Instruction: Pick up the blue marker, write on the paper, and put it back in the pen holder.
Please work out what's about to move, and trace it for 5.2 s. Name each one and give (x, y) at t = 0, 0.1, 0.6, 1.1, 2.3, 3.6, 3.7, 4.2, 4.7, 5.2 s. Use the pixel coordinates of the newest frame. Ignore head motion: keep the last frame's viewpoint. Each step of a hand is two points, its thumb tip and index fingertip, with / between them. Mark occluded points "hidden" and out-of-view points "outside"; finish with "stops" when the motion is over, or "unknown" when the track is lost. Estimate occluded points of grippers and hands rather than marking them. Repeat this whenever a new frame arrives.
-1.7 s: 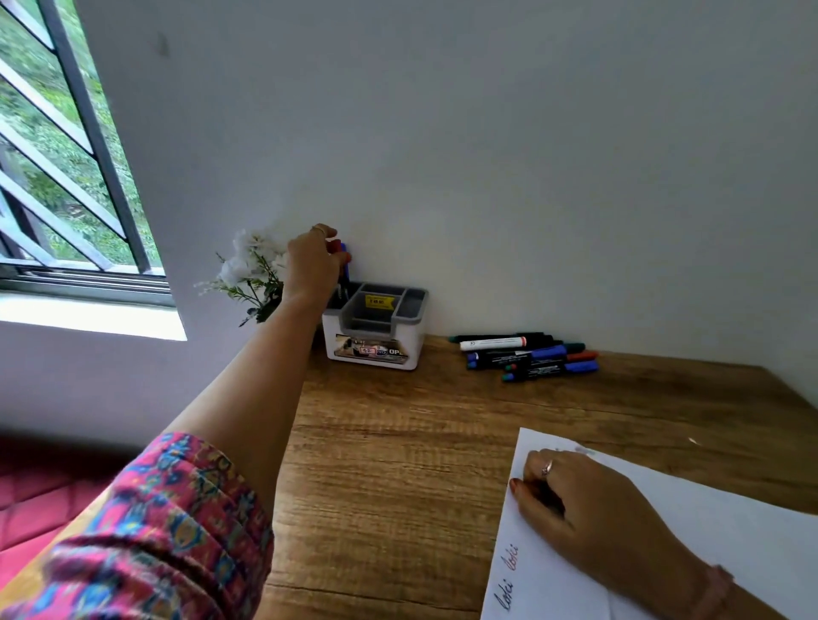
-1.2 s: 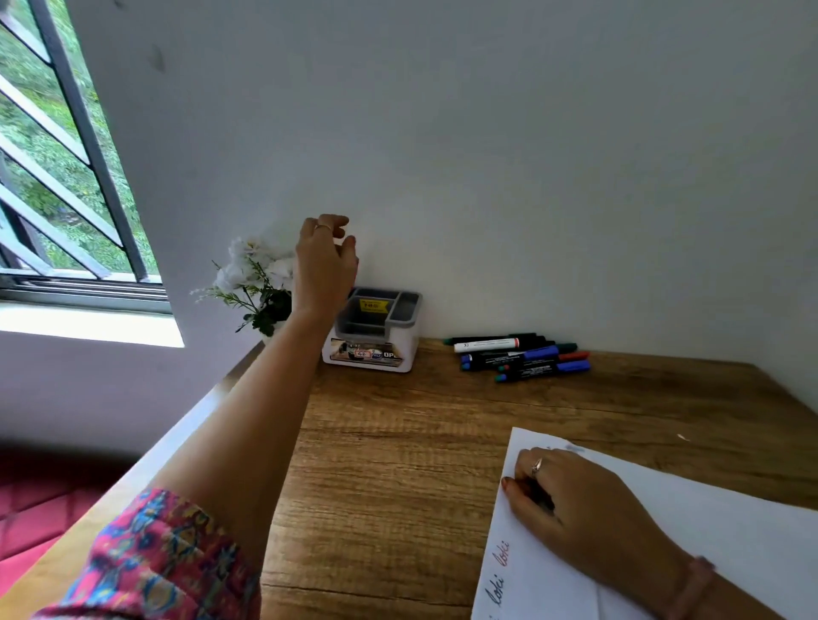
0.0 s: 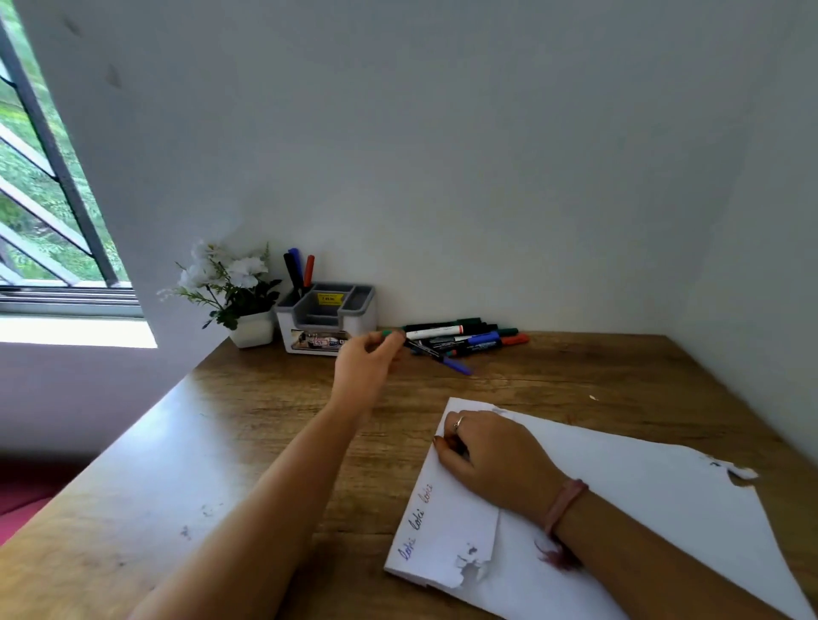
blue marker with teal end: (431, 353) (411, 355) (374, 382) (423, 388) (494, 382) (467, 410) stops
left hand: (400, 332)/(405, 341) (379, 323)/(386, 330) (354, 328)/(359, 337) (407, 348)/(416, 365) (430, 452)/(438, 423) (427, 458)/(439, 428) (427, 459)/(439, 428) (426, 446)/(438, 429) stops
right hand: (433, 435)/(453, 447) (433, 433)/(451, 445) (432, 410)/(444, 417) (411, 395)/(406, 399) (457, 406)/(443, 413) (440, 458)/(435, 456) (440, 460)/(434, 458) (440, 454)/(434, 453) (437, 450)/(433, 448) (440, 449)/(438, 448)

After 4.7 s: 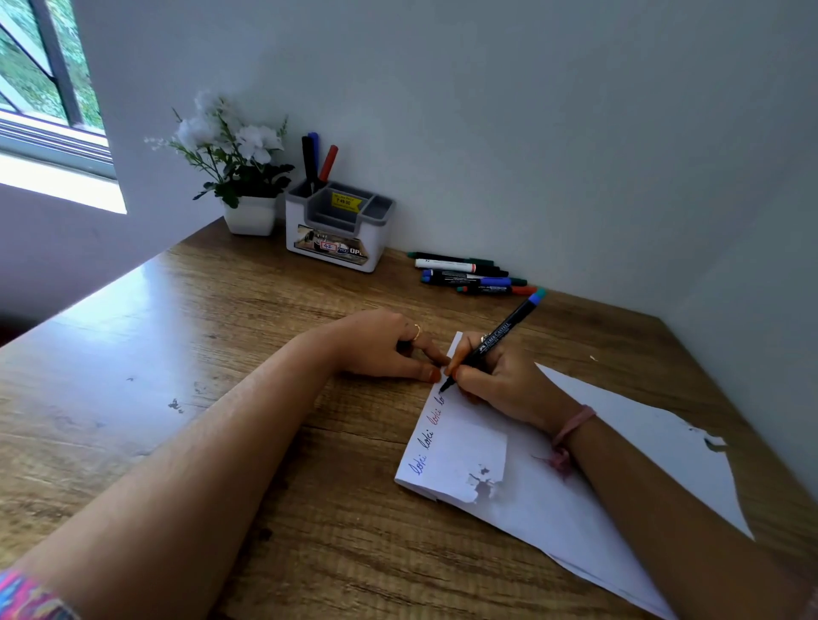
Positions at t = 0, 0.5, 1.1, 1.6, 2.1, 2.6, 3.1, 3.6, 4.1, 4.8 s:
blue marker with teal end: (493, 340) (496, 340) (496, 337) (529, 323) (511, 341) (473, 345) (485, 316) (406, 216) (302, 203) (299, 148)
left hand: (440, 371)/(450, 358) (441, 371)/(450, 358) (441, 372)/(451, 358) (420, 338)/(433, 330) (423, 339)/(439, 322) (426, 350)/(445, 337) (434, 332)/(451, 317) (366, 238)/(367, 225) (297, 162)/(286, 151) (304, 114)/(288, 85)
right hand: (456, 374)/(453, 372) (458, 374)/(457, 372) (457, 371)/(457, 370) (479, 340)/(478, 338) (477, 333)/(487, 327) (449, 355)/(450, 326) (456, 328)/(451, 299) (484, 350)/(490, 332) (481, 353)/(483, 347) (463, 341)/(467, 312)

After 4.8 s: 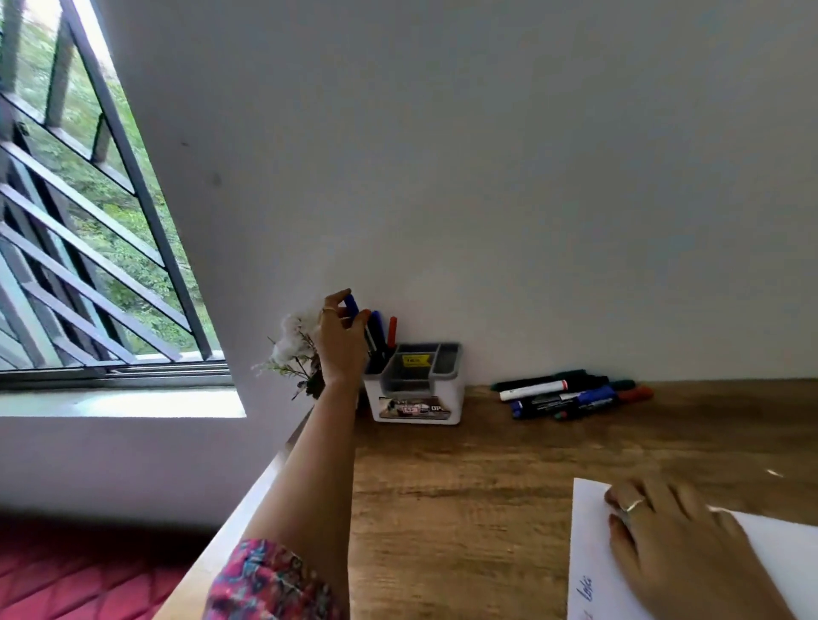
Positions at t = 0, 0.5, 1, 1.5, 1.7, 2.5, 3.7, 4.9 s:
blue marker with teal end: (366, 335) (383, 350) stops
slim blue marker: (575, 400) (575, 400) (575, 400) (575, 400) (575, 405) (514, 474) (614, 470) (617, 500)
left hand: (363, 308)/(346, 291) (376, 312)/(363, 299) (539, 373)/(536, 368) (543, 415)/(543, 398) (541, 420)/(535, 400) (511, 426)/(509, 408) (600, 516)/(596, 510) outside/(554, 531)
right hand: (583, 502)/(574, 458) (601, 490)/(627, 555) (584, 502)/(582, 461) (596, 510)/(592, 467) (603, 506)/(597, 464) (568, 491)/(563, 457) (609, 483)/(578, 475) (589, 548)/(586, 551)

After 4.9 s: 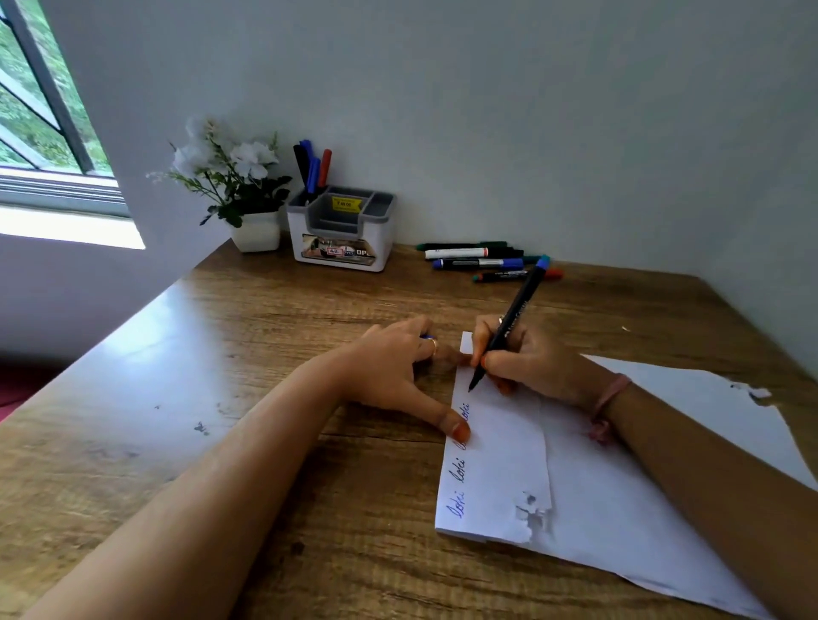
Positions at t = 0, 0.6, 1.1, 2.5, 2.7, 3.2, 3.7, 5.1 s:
slim blue marker: (510, 322) (505, 327) (508, 327) (510, 319) (510, 319) (527, 324) (526, 324) (409, 288)
left hand: (463, 426)/(450, 357) (462, 423)/(475, 356) (463, 423)/(476, 354) (462, 424)/(475, 354) (464, 423)/(473, 335) (433, 347)/(447, 329) (434, 341)/(446, 326) (372, 263)/(369, 247)
right hand: (477, 360)/(474, 361) (476, 367)/(471, 370) (480, 365)/(478, 366) (475, 356)/(475, 357) (471, 354)/(475, 357) (495, 321)/(476, 325) (497, 323)/(491, 319) (471, 335)/(451, 320)

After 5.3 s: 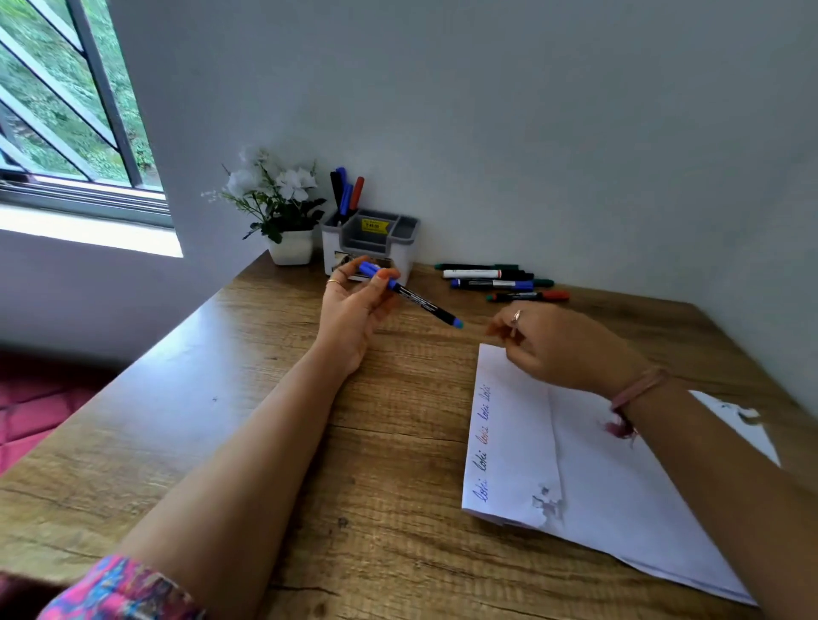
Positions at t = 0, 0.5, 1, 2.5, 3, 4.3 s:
slim blue marker: (412, 297) (393, 284) (351, 186) (349, 195) stops
thick blue permanent marker: (492, 284) (492, 284) (492, 284) (492, 284) (492, 284) (519, 309)
left hand: (382, 274)/(368, 259) (366, 267)/(345, 251) (332, 168)/(308, 150) (455, 233)/(451, 230) (479, 277)/(474, 268) (519, 297)/(530, 336)
right hand: (505, 339)/(486, 326) (522, 365)/(509, 356) (509, 365)/(504, 355) (500, 350)/(495, 334) (509, 351)/(505, 332) (514, 312)/(503, 318)

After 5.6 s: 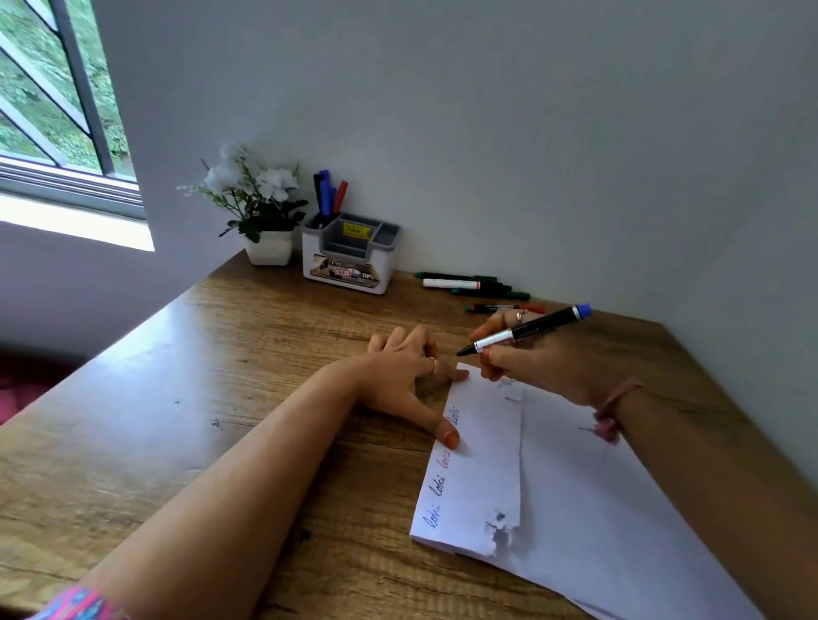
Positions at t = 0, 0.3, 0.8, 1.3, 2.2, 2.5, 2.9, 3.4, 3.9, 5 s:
thick blue permanent marker: (524, 331) (504, 332) (498, 345) (496, 348) (498, 342) (499, 343) (499, 337) (498, 338) (506, 331) (480, 341)
left hand: (457, 432)/(470, 366) (455, 433)/(444, 368) (453, 435)/(447, 371) (455, 438)/(458, 370) (454, 435)/(453, 368) (455, 437)/(454, 368) (455, 438)/(452, 367) (453, 438)/(448, 369) (417, 368)/(436, 350) (426, 336)/(435, 311)
right hand: (484, 352)/(475, 344) (473, 355)/(481, 359) (468, 376)/(474, 375) (467, 378)/(474, 377) (467, 371)/(476, 371) (469, 374)/(478, 373) (467, 367)/(478, 368) (467, 367)/(479, 368) (475, 351)/(473, 353) (471, 346)/(473, 325)

